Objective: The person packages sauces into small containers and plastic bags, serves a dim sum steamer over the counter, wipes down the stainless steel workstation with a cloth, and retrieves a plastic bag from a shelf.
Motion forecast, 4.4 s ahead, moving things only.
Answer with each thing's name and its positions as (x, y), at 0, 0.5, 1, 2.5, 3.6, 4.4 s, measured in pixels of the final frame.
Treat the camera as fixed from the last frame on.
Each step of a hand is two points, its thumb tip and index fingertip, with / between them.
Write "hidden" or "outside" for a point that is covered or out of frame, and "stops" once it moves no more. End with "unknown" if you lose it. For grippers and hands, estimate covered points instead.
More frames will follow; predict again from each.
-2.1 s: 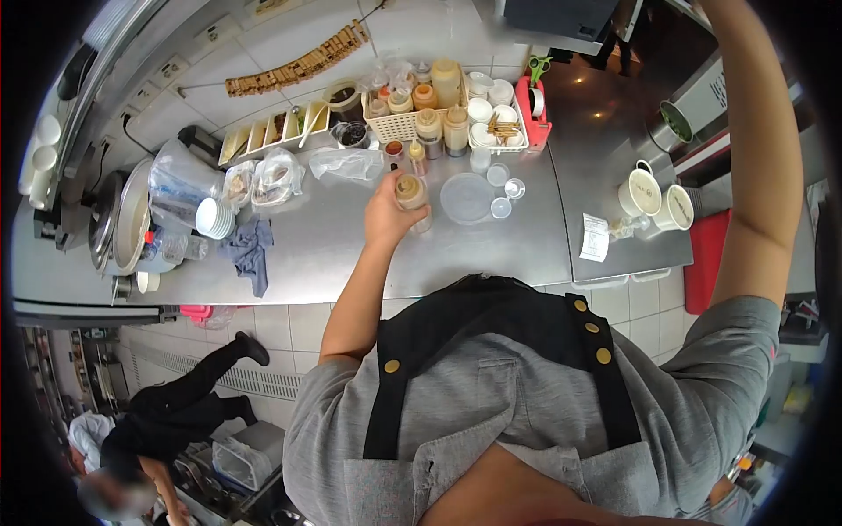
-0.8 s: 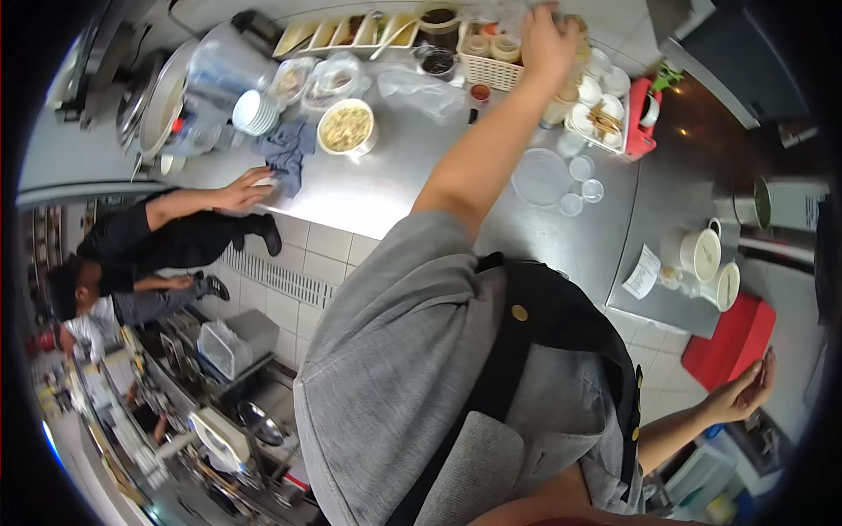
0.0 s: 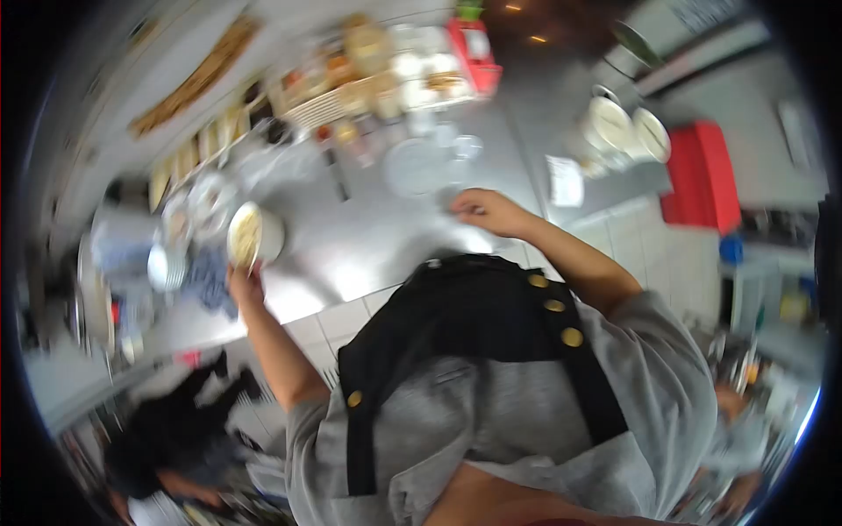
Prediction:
left hand: (245, 261)/(236, 252) (318, 245)/(286, 250) (452, 320)/(452, 312) (421, 430)/(415, 425) (322, 405)/(320, 401) (320, 428)/(318, 424)
right hand: (462, 218)/(456, 209) (518, 247)/(522, 241) (545, 275)/(539, 284) (481, 314)/(484, 306) (258, 226)/(262, 211) (261, 242)/(259, 234)

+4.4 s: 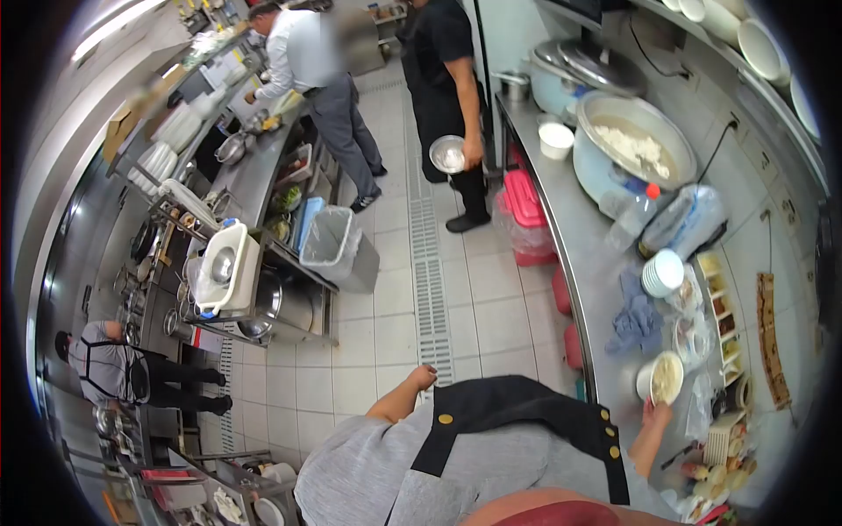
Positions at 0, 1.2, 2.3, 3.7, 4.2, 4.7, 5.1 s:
open paper bowl of food: (662, 379) (617, 261) stops
blue-gray cleaning cloth: (635, 320) (626, 342) (635, 399) (641, 395) stops
left hand: (436, 378)/(437, 372) (428, 386)/(429, 382) (518, 368)/(521, 363) (625, 448)/(643, 435) (624, 443)/(642, 434) (543, 417)/(542, 413) (556, 420)/(561, 408)
right hand: (658, 395)/(661, 389) (625, 369)/(636, 354) (644, 411)/(666, 400) (687, 522)/outside (613, 500)/(634, 499) (599, 495)/(627, 486) (600, 491)/(626, 483)

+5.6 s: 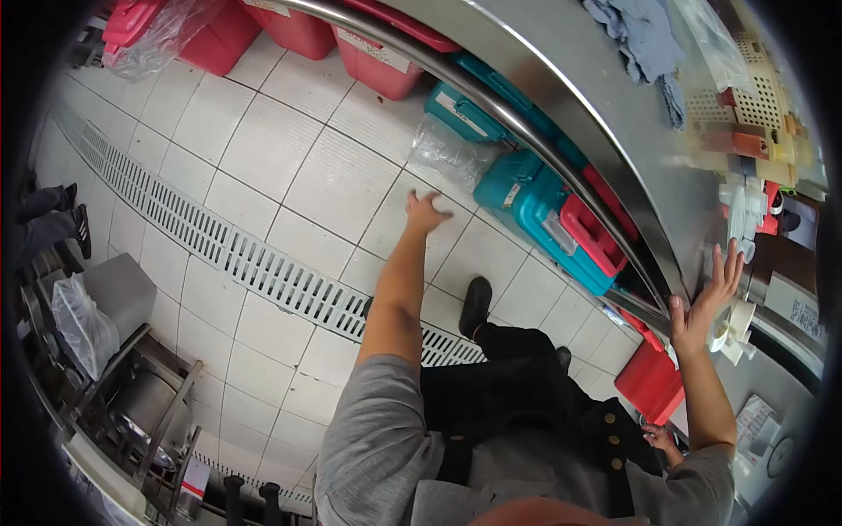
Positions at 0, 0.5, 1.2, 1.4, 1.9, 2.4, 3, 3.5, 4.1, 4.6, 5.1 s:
blue-gray cleaning cloth: (641, 39) (641, 39) (641, 39) (641, 39) (641, 39) (641, 39) (641, 39) (641, 39) (641, 39) (587, 6) outside
crumpled clear plastic bag: (450, 154) (474, 198) (201, 476) (131, 474) hidden hidden hidden hidden hidden hidden hidden
left hand: (453, 218)/(438, 197) (478, 246)/(476, 232) outside/(174, 517) outside/(126, 515) unknown
right hand: (678, 292)/(720, 246) (670, 291)/(716, 240) (227, 520)/(188, 492) (130, 502)/(114, 491) unknown

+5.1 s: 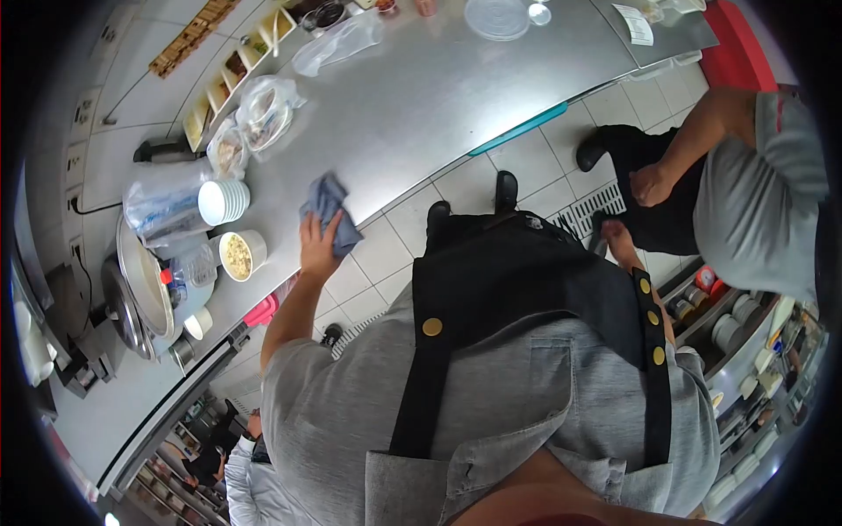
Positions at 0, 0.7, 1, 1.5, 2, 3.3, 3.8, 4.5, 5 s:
blue-gray cleaning cloth: (330, 214) (481, 171) (371, 130) (343, 139) stops
small clear sauce cup: (539, 14) (539, 14) outside outside (533, 3) hidden hidden hidden hidden
stack of clear sauce cups: hidden outside outside outside outside (659, 102) hidden hidden hidden
left hand: (344, 248)/(345, 215) (489, 163)/(506, 135) (402, 128)/(384, 71) (460, 35)/(456, 12) outside (671, 70)/(678, 40) (639, 64)/(636, 51) (611, 67)/(610, 50) (620, 35)/(614, 11)
right hand: (600, 228)/(601, 226) (601, 119)/(605, 111) (535, 3)/outside outside outside (674, 93)/(669, 90) (646, 64)/(657, 55) (668, 66)/(676, 58) (646, 37)/(635, 24)

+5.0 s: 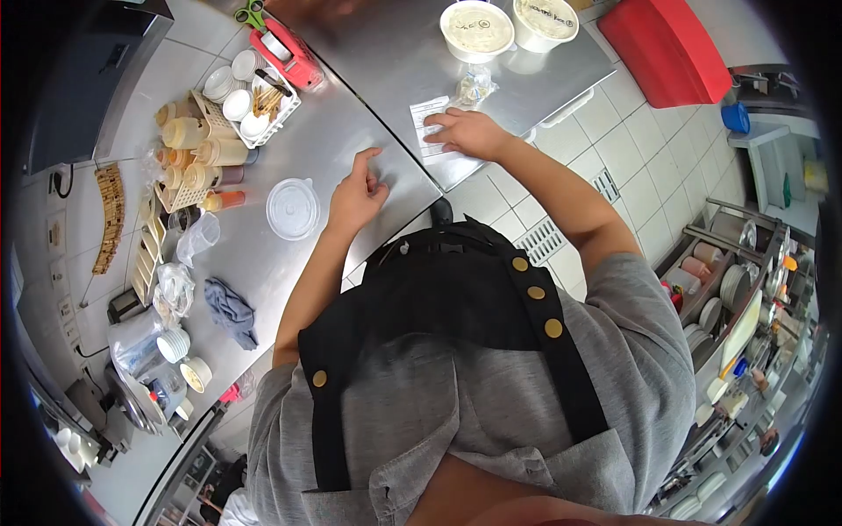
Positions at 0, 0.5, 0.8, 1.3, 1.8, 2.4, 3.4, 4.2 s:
large clear round lid: (292, 209) (292, 209) (292, 209) (292, 209) (296, 212) (238, 251) stops
thin clear plastic wrapper: (150, 164) (150, 164) (150, 164) (150, 164) (150, 164) (150, 164) (151, 170) (239, 237)
left hand: (384, 189)/(377, 153) (398, 167)/(396, 136) (412, 175)/(417, 150) (339, 159)/(330, 133) (331, 245)/(306, 222) (236, 200)/(219, 211) (149, 222)/(131, 224) (203, 291)/(193, 275)
right hand: (447, 149)/(427, 140) (421, 155)/(406, 126) (422, 156)/(407, 126) (423, 156)/(407, 125) (411, 172)/(404, 163) (299, 235)/(290, 229) (277, 267)/(270, 258) (224, 294)/(216, 262)

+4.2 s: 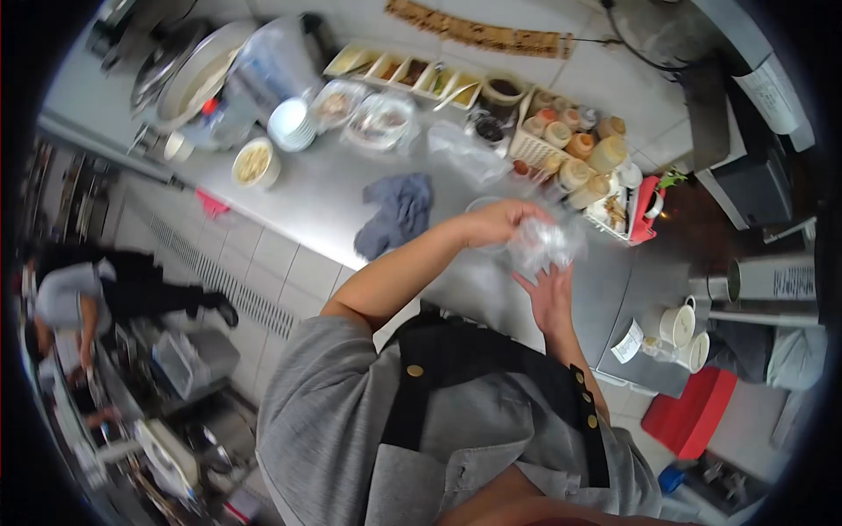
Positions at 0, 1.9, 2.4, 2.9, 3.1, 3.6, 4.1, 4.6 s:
long clear plastic sleeve: hidden (254, 95) (254, 95) (254, 95) (254, 95) (254, 95) (225, 82) (471, 215)
large blue-printed plastic bag: (276, 66) (299, 55) (285, 55) stops
left hand: (529, 237)/(544, 221) (207, 269)/(205, 265) (212, 259)/(211, 254) (208, 257)/(207, 250) (208, 258)/(208, 252) (213, 267)/(212, 260) (217, 266)/(216, 259) (274, 249)/(277, 241)
right hand: (543, 271)/(552, 243) (364, 31)/(369, 30) (340, 41)/(343, 42) (231, 43)/(223, 24) (264, 42)/(256, 29) (226, 74)/(219, 61) (206, 83)/(201, 72) (465, 212)/(480, 195)

